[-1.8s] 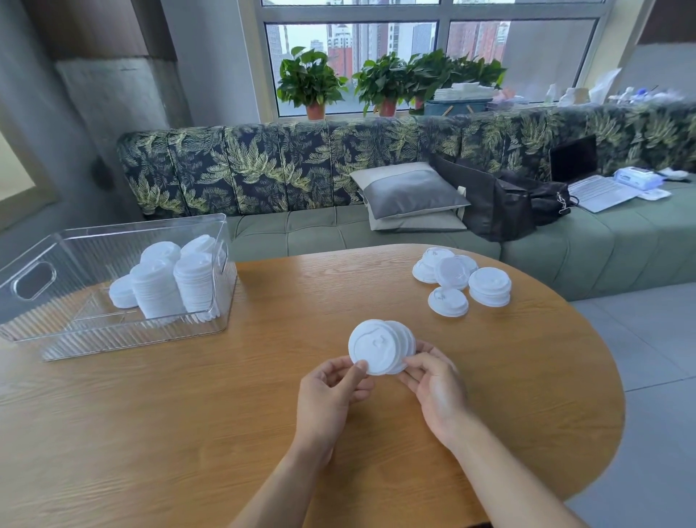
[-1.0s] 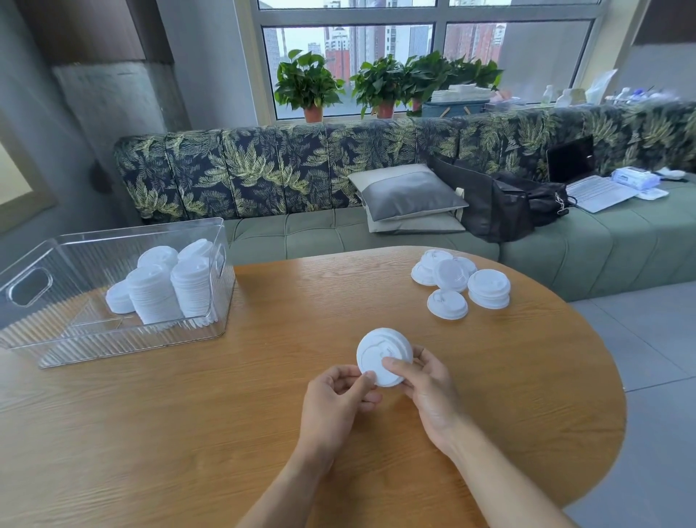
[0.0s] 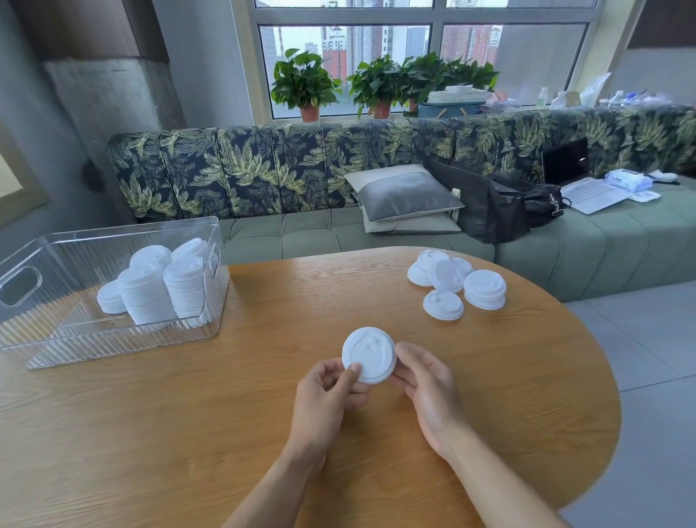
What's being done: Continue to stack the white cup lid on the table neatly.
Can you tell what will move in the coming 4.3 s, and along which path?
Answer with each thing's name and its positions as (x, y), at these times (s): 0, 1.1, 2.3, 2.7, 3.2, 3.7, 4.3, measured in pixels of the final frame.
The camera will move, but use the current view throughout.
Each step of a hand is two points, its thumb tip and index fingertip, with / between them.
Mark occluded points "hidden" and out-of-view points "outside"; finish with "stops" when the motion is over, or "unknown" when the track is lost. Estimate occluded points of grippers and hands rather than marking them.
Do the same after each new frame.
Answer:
small stack of white cup lids: (369, 355) (388, 310) (345, 362) (346, 362) (347, 364) (355, 366) (365, 370)
white cup lid: (443, 305) (440, 302) (391, 359) (402, 364) (393, 356) (390, 373) hidden
left hand: (357, 362)/(354, 363) (374, 314)/(371, 316) (328, 377)/(330, 377) (328, 375)/(330, 376) (333, 377)/(334, 376) (338, 378)/(340, 377) (351, 380)/(344, 376)
right hand: (397, 347)/(390, 346) (427, 305)/(457, 301) (399, 360)/(414, 357) (405, 376)/(401, 362) (393, 362)/(398, 351) (401, 350)/(381, 350) (389, 365)/(373, 355)

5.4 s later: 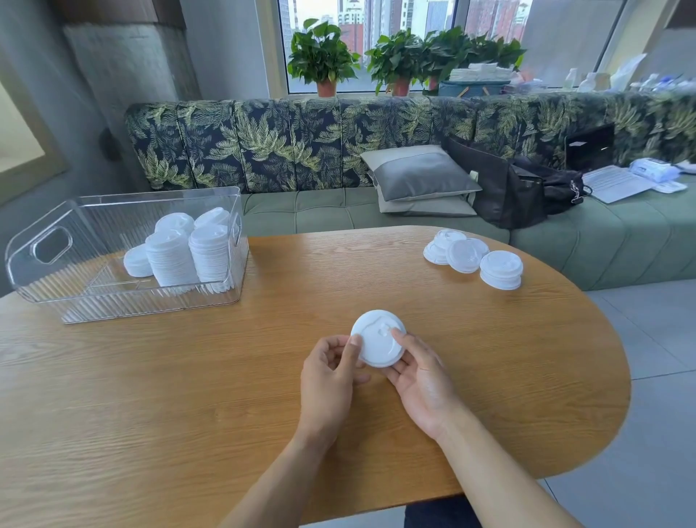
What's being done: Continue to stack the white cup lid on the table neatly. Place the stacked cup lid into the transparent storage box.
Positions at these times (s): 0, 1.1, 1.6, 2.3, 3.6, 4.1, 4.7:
small stack of white cup lids: (378, 337) (162, 325) (104, 250) (145, 254) (137, 253) stops
left hand: (353, 337)/(355, 340) (177, 347)/(138, 319) (122, 263)/(82, 243) (148, 264)/(132, 242) (155, 271)/(160, 294) (306, 358)/(292, 384) (432, 323)/(426, 329)
right hand: (388, 334)/(382, 330) (209, 341)/(205, 347) (154, 324)/(159, 340) (157, 303)/(157, 314) (215, 325)/(211, 329) (357, 358)/(353, 364) (468, 323)/(466, 322)

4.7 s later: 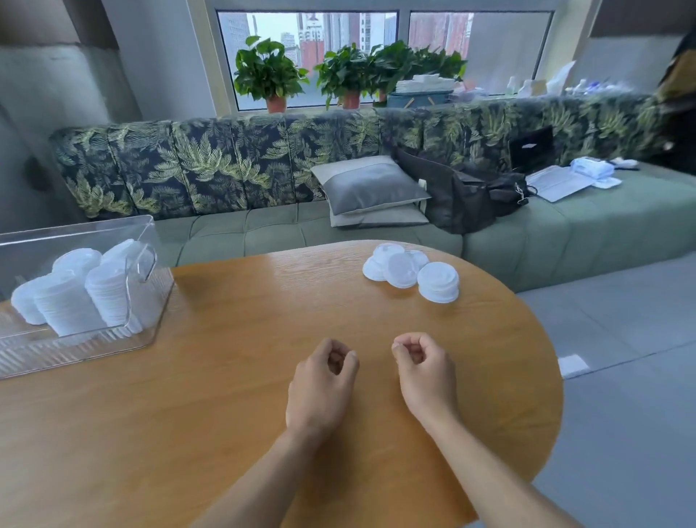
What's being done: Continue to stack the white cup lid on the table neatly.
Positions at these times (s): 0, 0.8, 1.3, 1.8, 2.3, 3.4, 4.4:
white cup lid: (400, 270) (403, 269) (401, 270) (358, 295) (291, 343) (293, 376) (300, 380)
short stack of white cup lids: (438, 277) (438, 276) (446, 274) (421, 287) (341, 350) hidden hidden
left hand: (353, 353)/(351, 359) (395, 261)/(375, 266) (393, 265)/(381, 274) (343, 300)/(343, 307) (278, 354)/(286, 356) (269, 383)/(279, 383) (302, 406)/(279, 363)
right hand: (398, 346)/(394, 346) (418, 283)/(469, 266) (428, 281)/(466, 268) (401, 303)/(440, 277) (326, 376)/(357, 326) (293, 384)/(316, 348) (326, 372)/(317, 378)

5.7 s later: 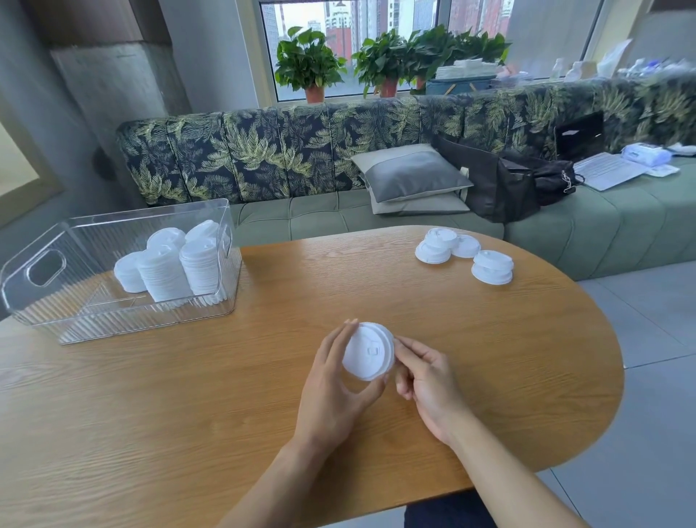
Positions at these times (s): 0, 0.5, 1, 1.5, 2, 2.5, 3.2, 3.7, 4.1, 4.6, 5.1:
white cup lid: (369, 351) (371, 356) (365, 366) (370, 343) (371, 339) (397, 332) (434, 283) (435, 276) (425, 291) (394, 334) (383, 349)
short stack of white cup lids: (494, 262) (494, 262) (494, 262) (494, 262) (494, 262) (494, 262) (492, 262) (494, 263) (478, 287) (448, 331) (430, 346)
left hand: (387, 377)/(358, 321) (391, 380)/(362, 322) (349, 343)/(357, 346) (351, 345)/(352, 346) (357, 351)/(353, 346) (414, 364)/(381, 305) (443, 304)/(425, 264) (444, 296)/(426, 256) (441, 313)/(410, 270) (421, 356)/(377, 314) (413, 372)/(365, 326)
right hand: (393, 343)/(380, 337) (397, 343)/(378, 342) (381, 346)/(373, 347) (379, 348)/(376, 341) (372, 355)/(376, 339) (408, 328)/(404, 322) (484, 275)/(496, 263) (480, 260)/(516, 251) (457, 292)/(490, 267) (422, 340)/(461, 310) (439, 336)/(448, 319)

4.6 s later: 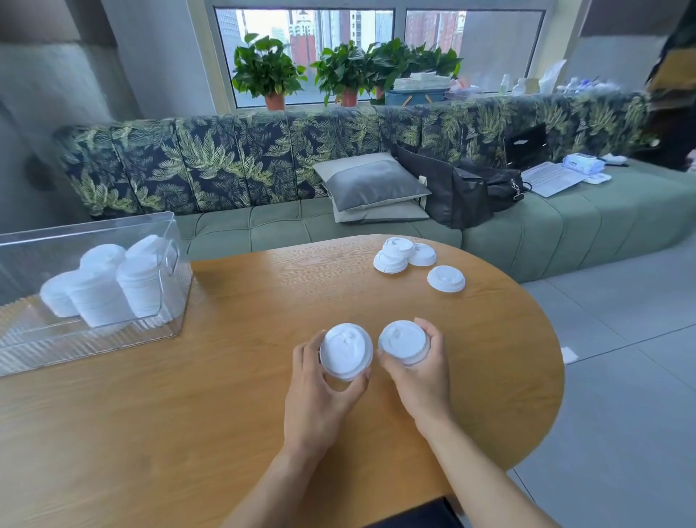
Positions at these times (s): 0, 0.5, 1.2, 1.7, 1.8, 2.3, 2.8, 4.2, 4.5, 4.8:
white cup lid: (346, 351) (334, 367) (338, 366) (338, 362) (339, 362) (337, 362) (339, 361) (333, 376) stops
short stack of white cup lids: (403, 342) (385, 361) (373, 357) (357, 349) hidden hidden hidden hidden hidden hidden
left hand: (372, 372)/(330, 329) (363, 389)/(317, 343) (367, 390)/(322, 342) (365, 386)/(317, 338) (364, 387)/(317, 336) (363, 388)/(316, 340) (365, 386)/(318, 343) (321, 365)/(318, 353) (322, 366)/(322, 363) (320, 363)/(322, 362)
right hand: (376, 353)/(413, 321) (392, 348)/(402, 331) (386, 347)/(371, 346) (369, 359)/(364, 353) (367, 361)/(361, 354) (362, 364)/(353, 357) (353, 359)/(358, 348) (351, 363)/(346, 350) (355, 360)/(353, 346) (355, 362)/(350, 353)

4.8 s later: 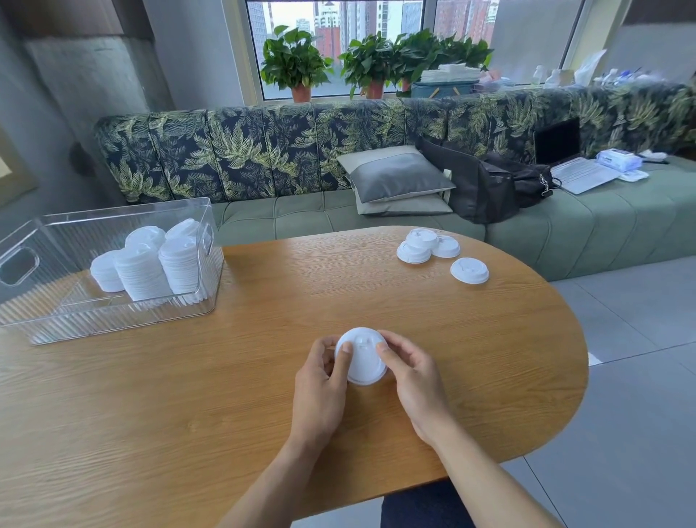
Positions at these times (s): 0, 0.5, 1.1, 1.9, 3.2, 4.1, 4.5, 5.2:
white cup lid: (361, 355) (374, 343) (413, 305) (418, 277) (343, 356) (364, 369) (358, 364) (360, 356)
white cup lid: (470, 270) (470, 270) (470, 270) (472, 262) (381, 336) hidden hidden hidden
left hand: (347, 342)/(348, 342) (404, 380)/(350, 315) (433, 323)/(399, 283) (432, 296)/(407, 257) (367, 384)/(329, 333) (380, 400)/(351, 345) (377, 393)/(348, 342) (339, 353)/(344, 350)
right hand: (379, 344)/(374, 335) (392, 332)/(394, 325) (462, 305)/(471, 297) (456, 266)/(484, 254) (403, 339)/(396, 328) (382, 342)/(370, 341) (366, 354)/(365, 338) (368, 355)/(370, 333)

